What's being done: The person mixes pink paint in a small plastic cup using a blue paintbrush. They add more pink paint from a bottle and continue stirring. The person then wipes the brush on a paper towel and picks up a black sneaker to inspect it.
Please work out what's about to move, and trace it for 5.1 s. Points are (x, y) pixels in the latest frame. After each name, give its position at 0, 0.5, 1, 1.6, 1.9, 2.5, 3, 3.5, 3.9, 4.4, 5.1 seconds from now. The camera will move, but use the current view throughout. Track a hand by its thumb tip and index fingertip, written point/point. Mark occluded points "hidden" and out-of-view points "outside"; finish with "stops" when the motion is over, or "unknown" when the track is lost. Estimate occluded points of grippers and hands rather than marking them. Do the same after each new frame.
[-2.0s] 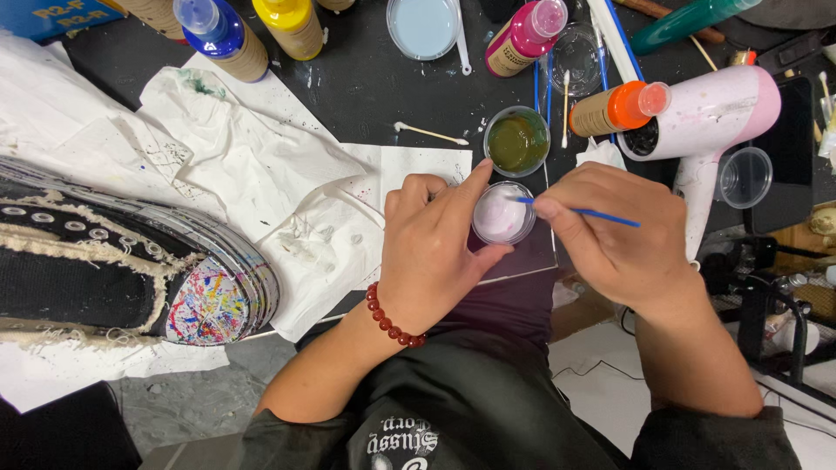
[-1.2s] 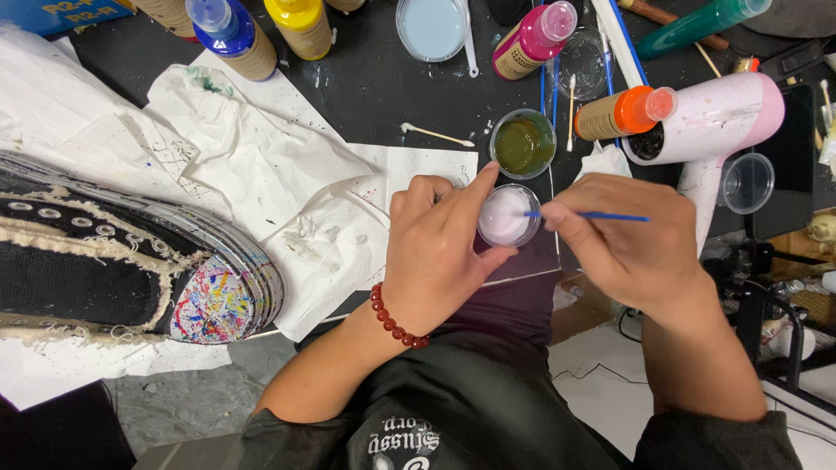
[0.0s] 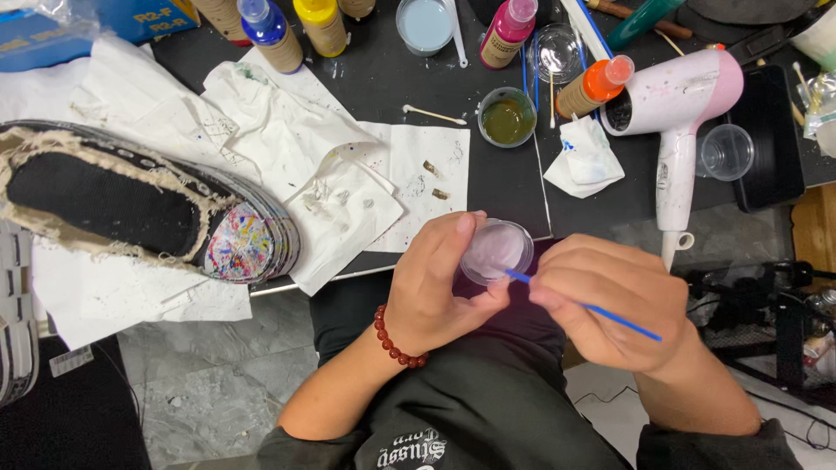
small plastic cup of pale pink paint: (496, 252) (469, 319) (406, 351) (395, 366) (423, 351) (443, 334) (460, 308) (507, 204) stops
blue paintbrush: (577, 303) (543, 370) (466, 391) (464, 395) (503, 377) (503, 387) (530, 310) (580, 189) (578, 165) (569, 178) (564, 178)
magenta paint bottle: (507, 34) (507, 34) (507, 34) (507, 34) (507, 34) (507, 34) (507, 34) (507, 34) (507, 34) (488, 18) (384, 217)
left hand: (498, 269)/(471, 216) (486, 330)/(425, 303) (432, 357)/(366, 339) (428, 362)/(337, 375) (449, 354)/(363, 354) (464, 348)/(384, 318) (475, 327)/(416, 270) (506, 229)/(490, 152) (475, 227)/(457, 107) (491, 28)/outside (353, 193)/(362, 154)
right hand: (528, 287)/(543, 278) (504, 355)/(509, 350) (437, 385)/(436, 382) (428, 381)/(430, 383) (469, 362)/(474, 363) (468, 381)/(472, 371) (507, 310)/(507, 318) (571, 178)/(551, 178) (563, 181)/(571, 128) (568, 175)/(546, 150) (566, 172)/(543, 152)

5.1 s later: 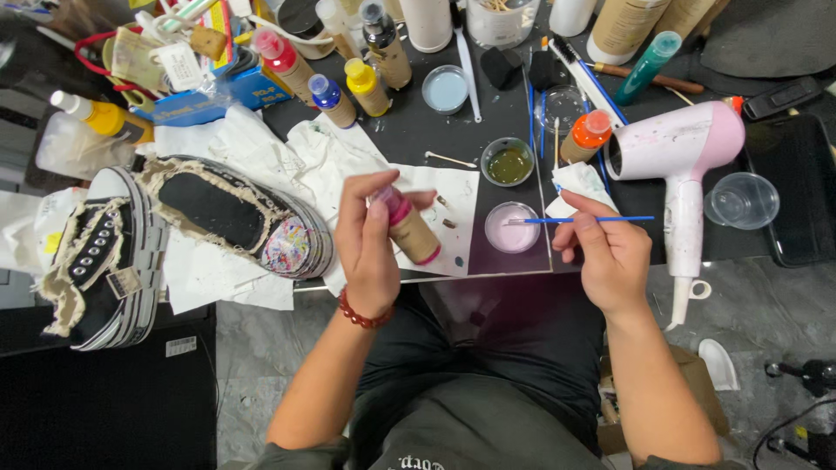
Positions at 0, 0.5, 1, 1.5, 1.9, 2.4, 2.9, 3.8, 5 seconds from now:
blue paintbrush: (580, 219) (586, 223) (584, 223) (574, 229) (585, 235) (586, 242) (584, 238) stops
magenta paint bottle: (406, 227) (403, 280) (425, 288) (423, 268) (426, 260) (490, 234) (499, 236) (510, 238) (470, 226)
left hand: (380, 204)/(393, 180) (373, 260)/(410, 261) (395, 263)/(446, 270) (440, 274)/(415, 247) (438, 273)/(429, 238) (477, 236)/(497, 214) (485, 233)/(494, 214) (486, 227)/(493, 218) (473, 246)/(487, 209)
right hand: (580, 214)/(563, 196) (586, 220)/(570, 202) (585, 218)/(567, 201) (573, 223)/(560, 216) (588, 224)/(565, 227) (581, 232)/(559, 235) (580, 228)/(558, 235) (587, 224)/(565, 235) (587, 224)/(564, 232)

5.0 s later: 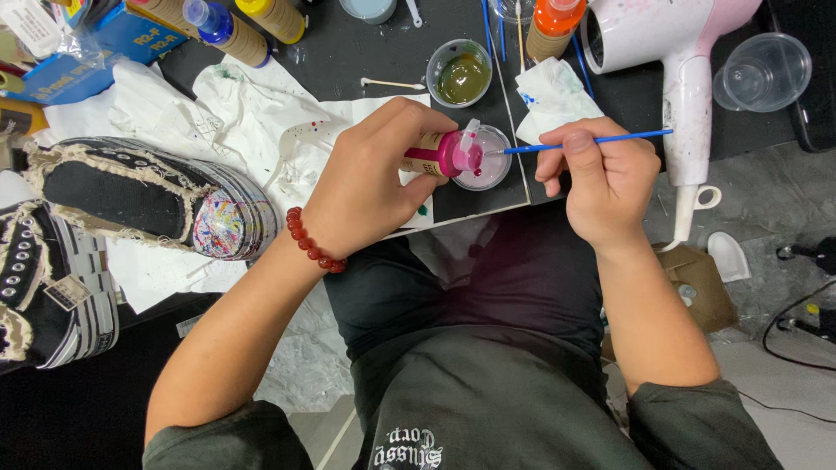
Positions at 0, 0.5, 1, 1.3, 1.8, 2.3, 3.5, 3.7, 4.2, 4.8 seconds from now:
small plastic cup of pale pink paint: (483, 158) (483, 158) (483, 158) (483, 158) (486, 136) (479, 153) (472, 193) (456, 219) (423, 258) (419, 261)
blue paintbrush: (577, 142) (581, 148) (581, 144) (583, 144) (557, 139) (532, 147) (518, 186) (502, 231) (468, 295) (448, 295)
magenta paint bottle: (434, 153) (347, 40) outside outside outside stops
left hand: (440, 176)/(449, 129) (372, 71)/outside outside (469, 15)/outside (508, 202)/(475, 106) (482, 194)/(468, 105) (481, 216)/(454, 141) (469, 242)/(431, 172) (452, 267)/(377, 219) (451, 268)/(378, 227)
right hand: (575, 129)/(549, 142) (584, 134)/(557, 144) (586, 130)/(557, 138) (589, 126)/(560, 136) (535, 124)/(536, 133) (501, 144)/(509, 137) (495, 184)/(499, 188) (481, 227)/(482, 224) (442, 296)/(451, 280) (422, 289)/(433, 282)

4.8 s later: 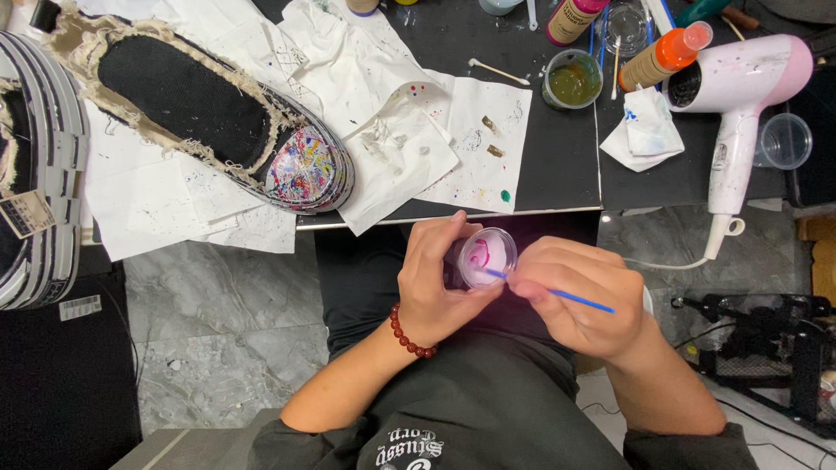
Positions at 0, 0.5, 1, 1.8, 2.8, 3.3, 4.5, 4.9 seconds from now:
blue paintbrush: (546, 290) (536, 270) (553, 266) (560, 260) (560, 267) (538, 287) (559, 294) (550, 291)
left hand: (499, 272)/(460, 213) (495, 271)/(459, 217) (494, 279)/(454, 213) (495, 288)/(456, 214) (495, 287)/(462, 218) (496, 285)/(463, 219) (497, 290)/(472, 230) (498, 287)/(471, 230)
right hand: (515, 282)/(525, 276) (512, 257)/(519, 257) (524, 254)/(528, 257) (525, 253)/(529, 252) (526, 261)/(532, 255) (519, 290)/(520, 282) (522, 286)/(527, 277) (524, 283)/(526, 272)

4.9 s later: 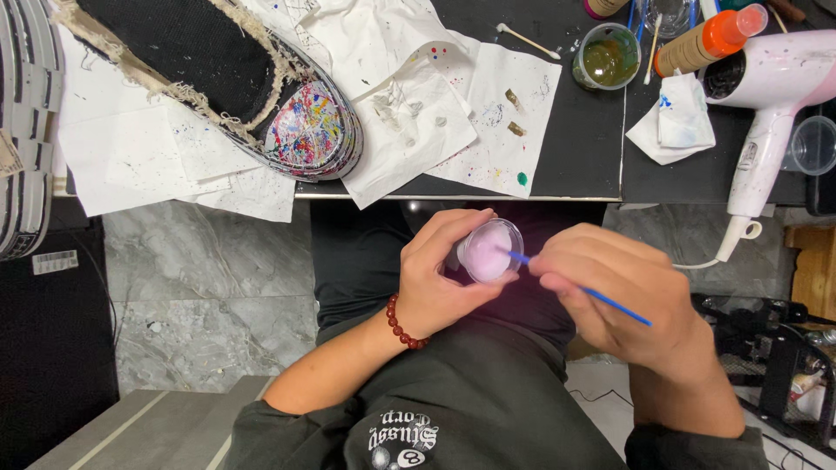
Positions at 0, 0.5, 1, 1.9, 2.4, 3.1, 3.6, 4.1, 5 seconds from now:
blue paintbrush: (572, 283) (562, 281) (578, 268) (551, 292) (571, 253) (556, 267) (552, 279) (565, 263) (580, 304)
right hand: (544, 273)/(548, 261) (536, 273)/(536, 267) (549, 253)/(548, 252) (523, 287)/(527, 276) (539, 245)/(543, 243) (530, 268)/(534, 256) (529, 281)/(529, 267) (539, 259)/(538, 254) (561, 297)/(550, 280)

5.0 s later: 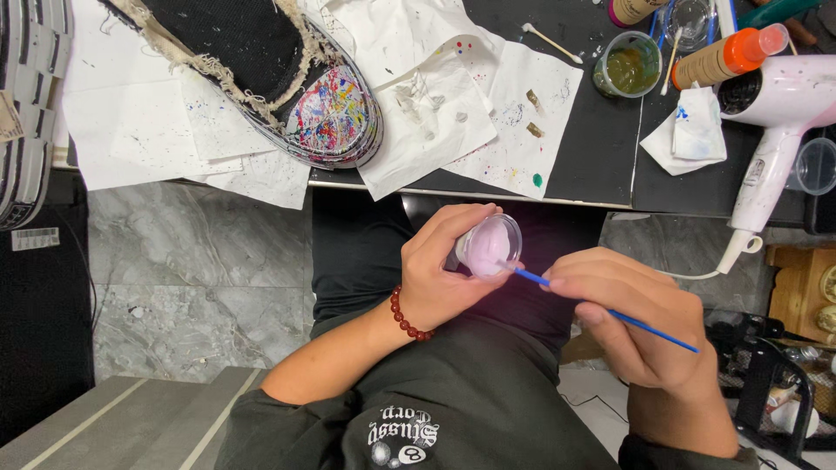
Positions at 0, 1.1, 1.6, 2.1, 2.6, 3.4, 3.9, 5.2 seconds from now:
blue paintbrush: (596, 304) (558, 304) (553, 308) (575, 289) (573, 289) (591, 290) (567, 311) (582, 296)
left hand: (516, 263)/(490, 206) (519, 275)/(481, 217) (505, 267)/(497, 224) (508, 260)/(489, 215) (502, 272)/(493, 218) (511, 281)/(506, 224) (504, 285)/(510, 230) (510, 276)/(513, 222)
right hand: (576, 296)/(566, 279) (535, 305)/(531, 281) (527, 305)/(522, 285) (547, 278)/(548, 268) (547, 281)/(548, 272) (568, 282)/(556, 266) (543, 309)/(541, 290) (554, 283)/(560, 277)

